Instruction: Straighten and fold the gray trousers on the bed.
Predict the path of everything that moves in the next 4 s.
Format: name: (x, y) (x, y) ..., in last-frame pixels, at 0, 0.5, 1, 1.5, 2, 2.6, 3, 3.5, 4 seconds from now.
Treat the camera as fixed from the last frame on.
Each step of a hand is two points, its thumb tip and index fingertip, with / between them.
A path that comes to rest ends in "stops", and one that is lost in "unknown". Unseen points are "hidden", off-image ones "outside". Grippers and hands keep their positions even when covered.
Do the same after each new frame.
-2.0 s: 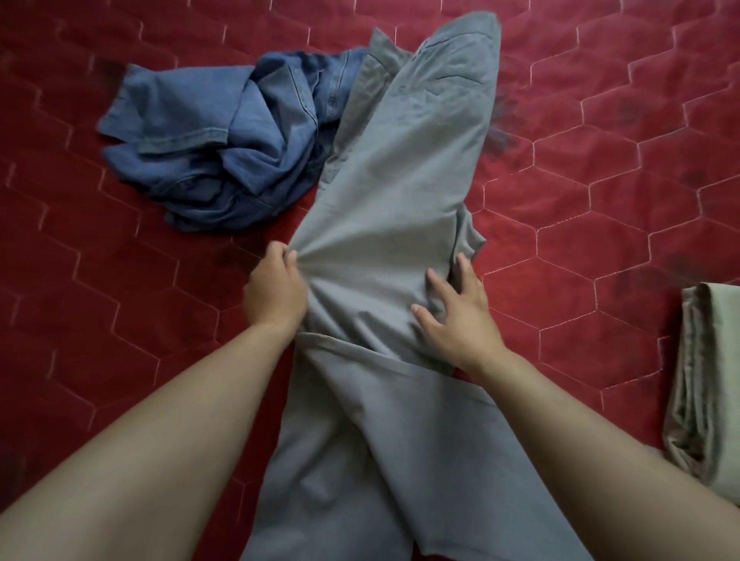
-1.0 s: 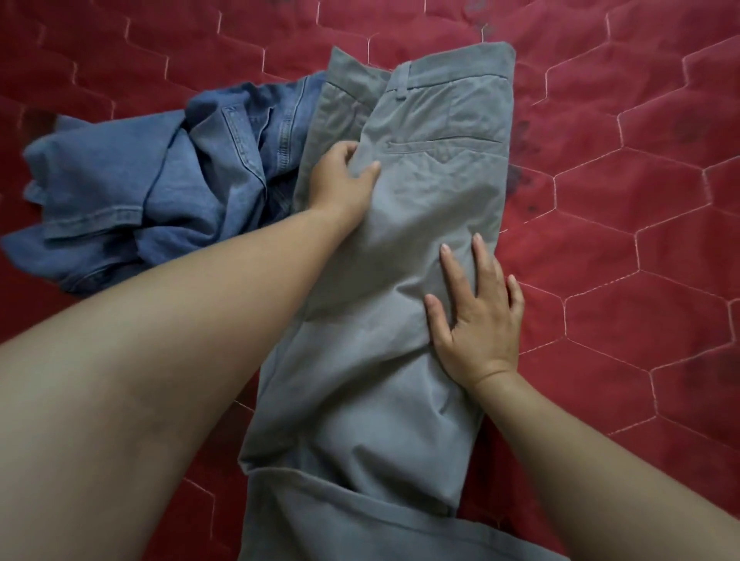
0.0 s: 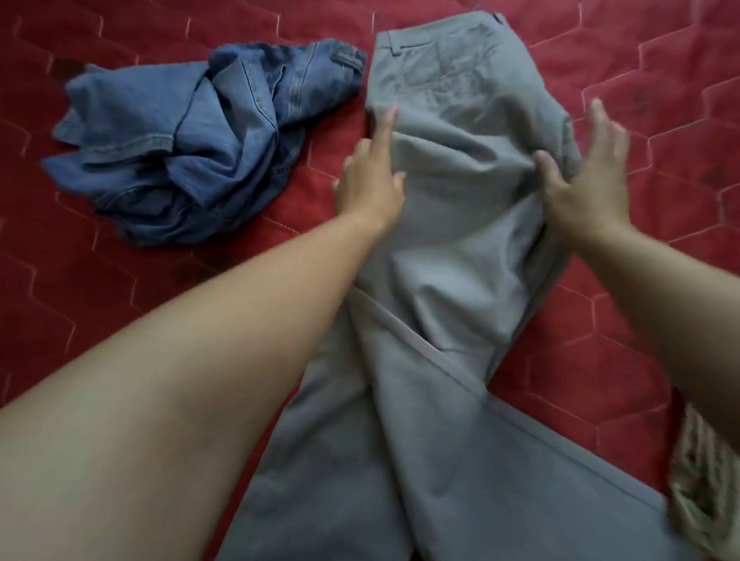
gray trousers: (434, 289) (425, 334) (442, 369) (410, 397) (375, 435) (353, 464) (362, 510) (397, 434) (415, 439)
left hand: (404, 168)/(391, 101) (336, 463)/(311, 408) (530, 478)/(476, 449) (345, 529)/(360, 504) outside/(267, 538) outside outside (326, 453)/(309, 405) (324, 435)/(347, 396)
right hand: (541, 155)/(594, 96) (517, 470)/(531, 449) outside/(550, 545) outside/(537, 555) outside outside outside (434, 479)/(477, 448) (500, 490)/(496, 449)

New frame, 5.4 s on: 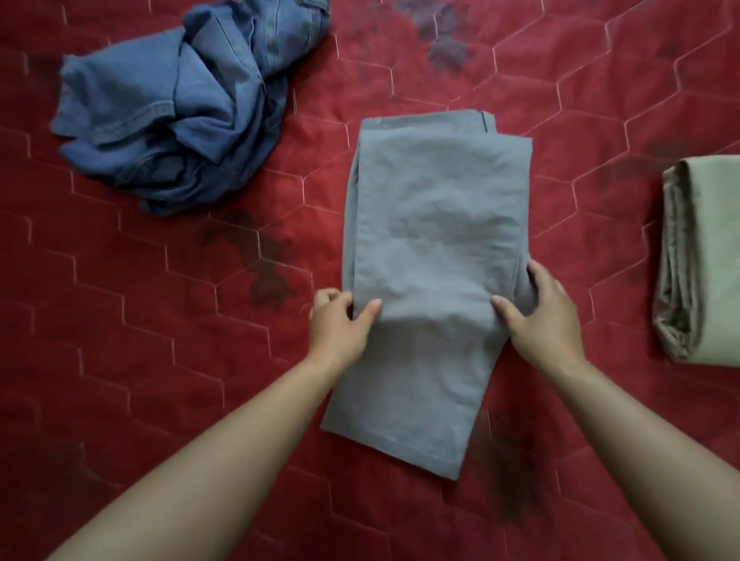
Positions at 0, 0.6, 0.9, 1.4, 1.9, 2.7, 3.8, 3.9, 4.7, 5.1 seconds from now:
gray trousers: (434, 278) (442, 316) (451, 301) (455, 314) (447, 257) (445, 262) (442, 267) (443, 269) (436, 277) (438, 275)
left hand: (376, 301)/(361, 315) (388, 246)/(387, 245) (375, 207)/(381, 206) (393, 264)/(360, 207) (390, 228)/(360, 203) (376, 330)/(351, 277) (385, 352)/(361, 304) (368, 340)/(352, 301) (380, 302)/(357, 267) (388, 264)/(355, 227)
right hand: (493, 297)/(525, 257) (512, 260)/(542, 234) (530, 255)/(622, 167) (532, 311)/(561, 241) (484, 218)/(518, 184) (493, 334)/(526, 281) (473, 368)/(500, 319) (480, 353)/(516, 309) (491, 301)/(531, 260) (501, 254)/(518, 234)

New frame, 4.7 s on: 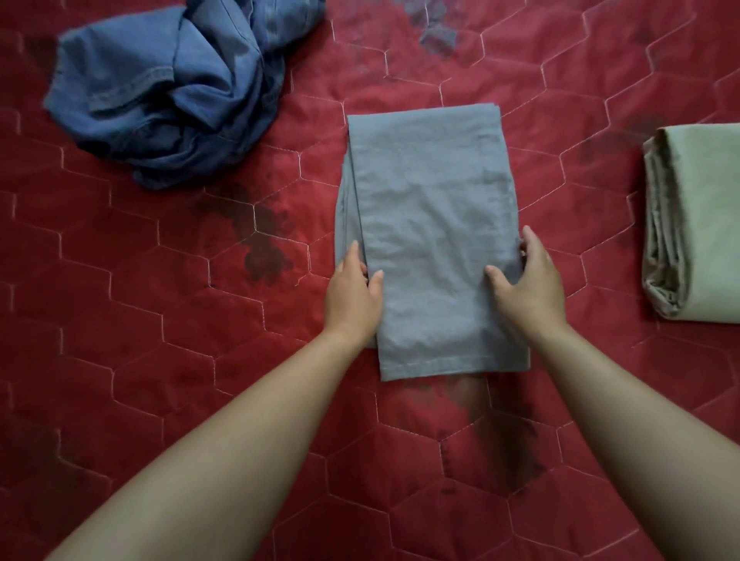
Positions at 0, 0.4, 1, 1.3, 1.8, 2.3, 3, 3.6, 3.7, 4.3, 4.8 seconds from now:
gray trousers: (434, 243) (436, 241) (441, 239) (439, 240) (437, 220) (434, 220) (436, 245) (445, 221) (443, 220) (433, 240) (427, 257)
left hand: (379, 268)/(354, 235) (385, 230)/(353, 195) (396, 194)/(356, 160) (392, 197)/(350, 163) (382, 177)/(355, 128) (384, 304)/(388, 284) (384, 351)/(394, 325) (364, 176)/(360, 159) (352, 167)/(347, 149) (402, 249)/(399, 211) (377, 243)/(337, 209)
right hand: (488, 266)/(525, 225) (496, 219)/(511, 201) (491, 184)/(509, 166) (491, 189)/(508, 167) (486, 175)/(523, 143) (477, 307)/(471, 284) (483, 366)/(481, 343) (462, 185)/(461, 157) (456, 214)/(456, 182) (444, 213)/(443, 174) (460, 251)/(497, 213)

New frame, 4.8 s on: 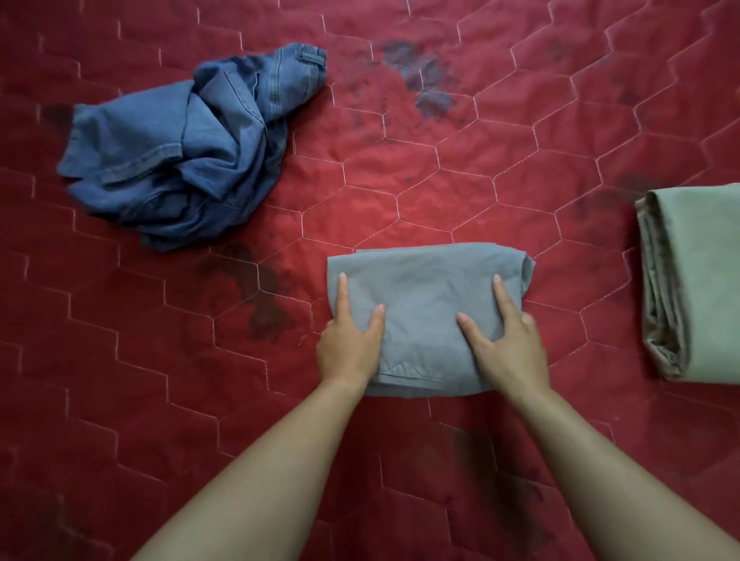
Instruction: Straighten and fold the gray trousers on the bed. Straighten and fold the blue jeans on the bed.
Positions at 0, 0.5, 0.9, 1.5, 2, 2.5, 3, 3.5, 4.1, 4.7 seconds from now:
gray trousers: (428, 320) (624, 300) outside outside stops
blue jeans: (191, 150) (191, 150) (191, 150) (191, 150) (191, 150) (191, 150) (191, 150) (191, 150) (208, 161) (214, 290)
left hand: (378, 305)/(339, 272) (567, 269)/(521, 207) outside outside unknown
right hand: (460, 314)/(496, 275) (702, 305)/outside outside outside unknown

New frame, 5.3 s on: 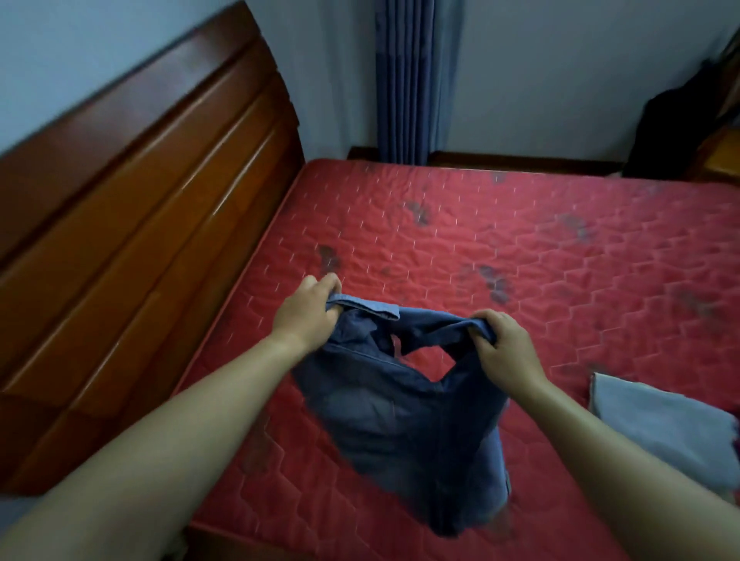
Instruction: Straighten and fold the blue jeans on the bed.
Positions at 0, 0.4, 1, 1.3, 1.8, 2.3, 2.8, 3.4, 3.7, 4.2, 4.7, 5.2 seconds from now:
blue jeans: (410, 405) (420, 308) (423, 385) (423, 385) (428, 397) (430, 392) (431, 393) (427, 404) (428, 375) (440, 262) (414, 226) (401, 244)
left hand: (339, 303)/(338, 298) (343, 243)/(341, 235) (378, 369)/(377, 357) (410, 334)/(407, 327) (409, 327)/(405, 316) (409, 344)/(413, 340) (432, 318)/(430, 325) (420, 335)/(405, 332) (416, 313)/(406, 310) (397, 165)/(372, 149) (322, 25)/(291, 45) (405, 63)/(405, 80)
right hand: (473, 334)/(466, 325) (504, 296)/(496, 267) (430, 370)/(438, 357) (443, 341)/(448, 333) (466, 350)/(473, 342) (456, 349)/(461, 332) (463, 344)/(467, 335) (462, 348)/(470, 349) (469, 334)/(475, 337) (507, 173)/(517, 183) (553, 7)/(571, 3) (484, 57)/(505, 69)

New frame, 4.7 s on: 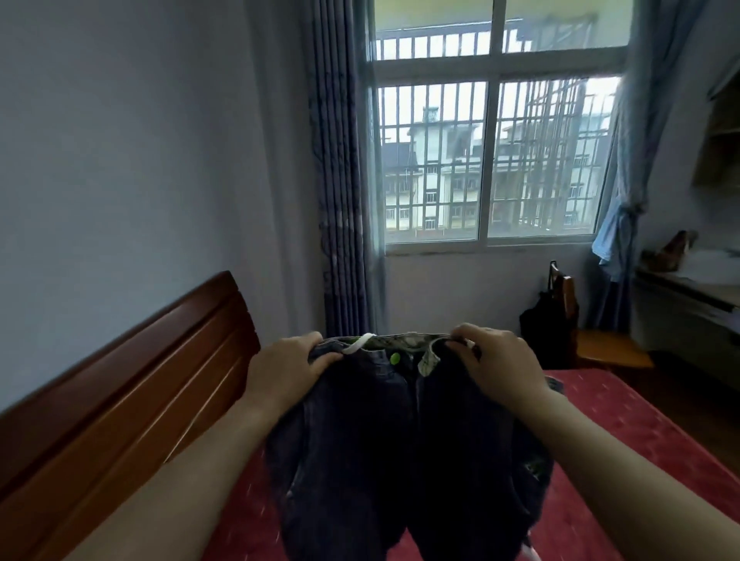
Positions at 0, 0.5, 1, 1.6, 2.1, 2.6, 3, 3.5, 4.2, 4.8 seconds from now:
blue jeans: (410, 463) (403, 474) (390, 440) (455, 476) (515, 454) outside hidden outside outside outside
left hand: (341, 350)/(320, 356) (385, 365)/(385, 371) (398, 343)/(414, 310) (427, 412)/(417, 362) (468, 320)/(464, 314) (413, 420)/(385, 390) outside/(317, 539) (404, 476)/(391, 446) outside/(393, 539) outside
right hand: (448, 343)/(455, 341) (422, 358)/(434, 366) (430, 326)/(434, 289) (478, 353)/(485, 358) (540, 342)/(563, 306) (547, 401)/(562, 353) outside/(688, 502) (509, 472)/(520, 428) (446, 552)/(456, 530) outside

